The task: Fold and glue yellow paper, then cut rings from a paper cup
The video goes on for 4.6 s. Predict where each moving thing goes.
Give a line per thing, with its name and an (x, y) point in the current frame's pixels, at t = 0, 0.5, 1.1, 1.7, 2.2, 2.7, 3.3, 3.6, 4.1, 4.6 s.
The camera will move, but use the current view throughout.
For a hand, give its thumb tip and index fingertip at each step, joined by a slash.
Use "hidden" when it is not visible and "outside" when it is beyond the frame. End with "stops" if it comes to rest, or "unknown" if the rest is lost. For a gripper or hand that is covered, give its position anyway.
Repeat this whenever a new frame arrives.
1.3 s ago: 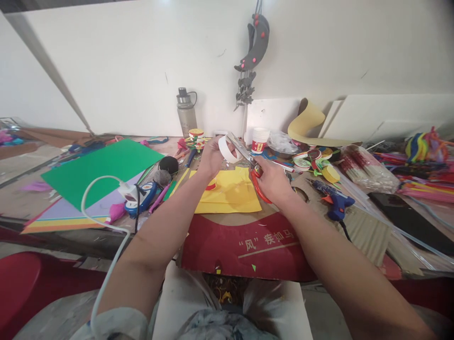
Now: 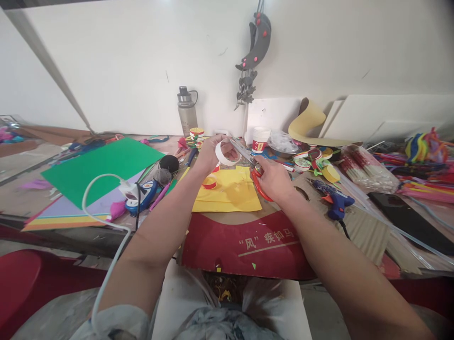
white paper cup ring: (228, 152) (226, 152) (222, 149) (229, 155) (228, 155) (226, 155) (226, 152) (227, 154) (221, 144) (240, 158)
red and yellow handled scissors: (253, 163) (253, 164) (252, 164) (252, 165) (253, 165) (252, 165) (251, 165) (254, 162) (260, 165) (262, 161)
left hand: (242, 142)/(232, 145) (239, 143)/(231, 144) (238, 143)/(229, 142) (242, 145)/(230, 146) (241, 144)/(231, 145) (241, 144)/(230, 147) (239, 142)/(231, 145) (240, 146)/(233, 151) (229, 153)/(227, 151) (249, 150)/(241, 149)
right hand: (254, 170)/(250, 162) (255, 171)/(250, 162) (253, 172)/(249, 161) (252, 171)/(249, 162) (253, 172)/(250, 161) (253, 172)/(250, 162) (252, 172)/(249, 163) (250, 167)/(249, 166) (246, 155)/(250, 167) (248, 154)/(256, 163)

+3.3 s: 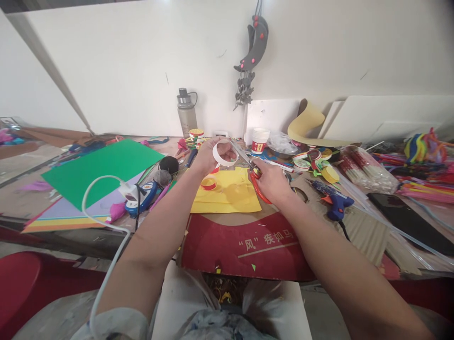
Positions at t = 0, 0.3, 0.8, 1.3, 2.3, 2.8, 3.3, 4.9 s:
white paper cup ring: (225, 153) (226, 155) (220, 146) (239, 159) (226, 150) (225, 150) (224, 149) hidden
red and yellow handled scissors: (250, 166) (253, 163) (259, 166) (261, 162) (253, 166) (247, 167) stops
left hand: (238, 144)/(230, 146) (239, 147)/(232, 152) (228, 154)/(226, 152) (248, 152)/(240, 150) (239, 138)/(228, 141) (240, 140)/(226, 150) (239, 140)/(227, 148) unknown
right hand: (252, 173)/(249, 164) (250, 168)/(248, 167) (245, 156)/(250, 167) (247, 155)/(255, 164) (242, 166)/(244, 162) (248, 172)/(245, 161) stops

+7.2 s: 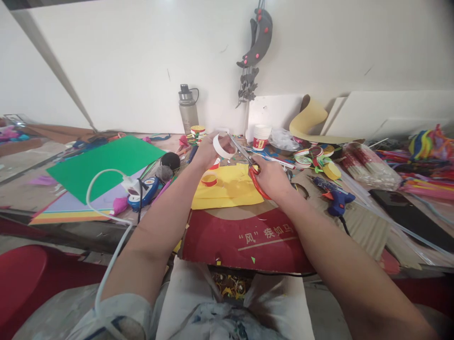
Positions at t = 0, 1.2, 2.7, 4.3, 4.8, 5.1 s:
right hand: (256, 169)/(251, 162) (255, 169)/(251, 165) (249, 167)/(248, 163) (244, 160)/(250, 167) (238, 163)/(239, 166) (245, 160)/(245, 156)

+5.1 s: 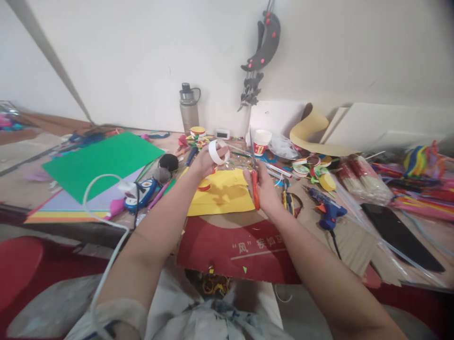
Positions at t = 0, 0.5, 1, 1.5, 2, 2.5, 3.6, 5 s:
white paper cup ring: (219, 152) (220, 153) (219, 153) (238, 157) (247, 162) (249, 160) (248, 163) hidden
red and yellow handled scissors: (254, 170) (252, 171) (251, 173) (268, 164) (273, 168) (269, 172) (273, 168) (248, 171)
left hand: (234, 147)/(224, 155) (236, 146)/(232, 150) (236, 148)/(229, 149) (232, 164)/(233, 162) (247, 148)/(240, 160) (249, 155)/(241, 158) (253, 166)/(247, 169) unknown
right hand: (242, 170)/(243, 164) (243, 172)/(245, 170) (242, 172)/(245, 173) (249, 162)/(257, 157) (257, 162)/(262, 165) (255, 162)/(259, 167) (255, 162)/(264, 160) (241, 176)/(243, 171)

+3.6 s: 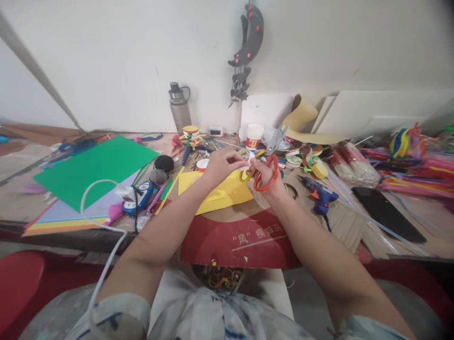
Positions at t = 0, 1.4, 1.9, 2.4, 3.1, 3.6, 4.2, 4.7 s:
white paper cup ring: (242, 158) hidden (232, 144) (224, 152) (218, 150) (213, 148) (218, 152) (216, 150)
red and yellow handled scissors: (267, 161) (243, 166) (244, 168) (241, 170) stops
right hand: (249, 156)/(257, 153) (237, 171)/(239, 166) (239, 171)/(241, 165) (237, 174)/(238, 168) (233, 172)/(237, 168) (234, 175)/(238, 169) stops

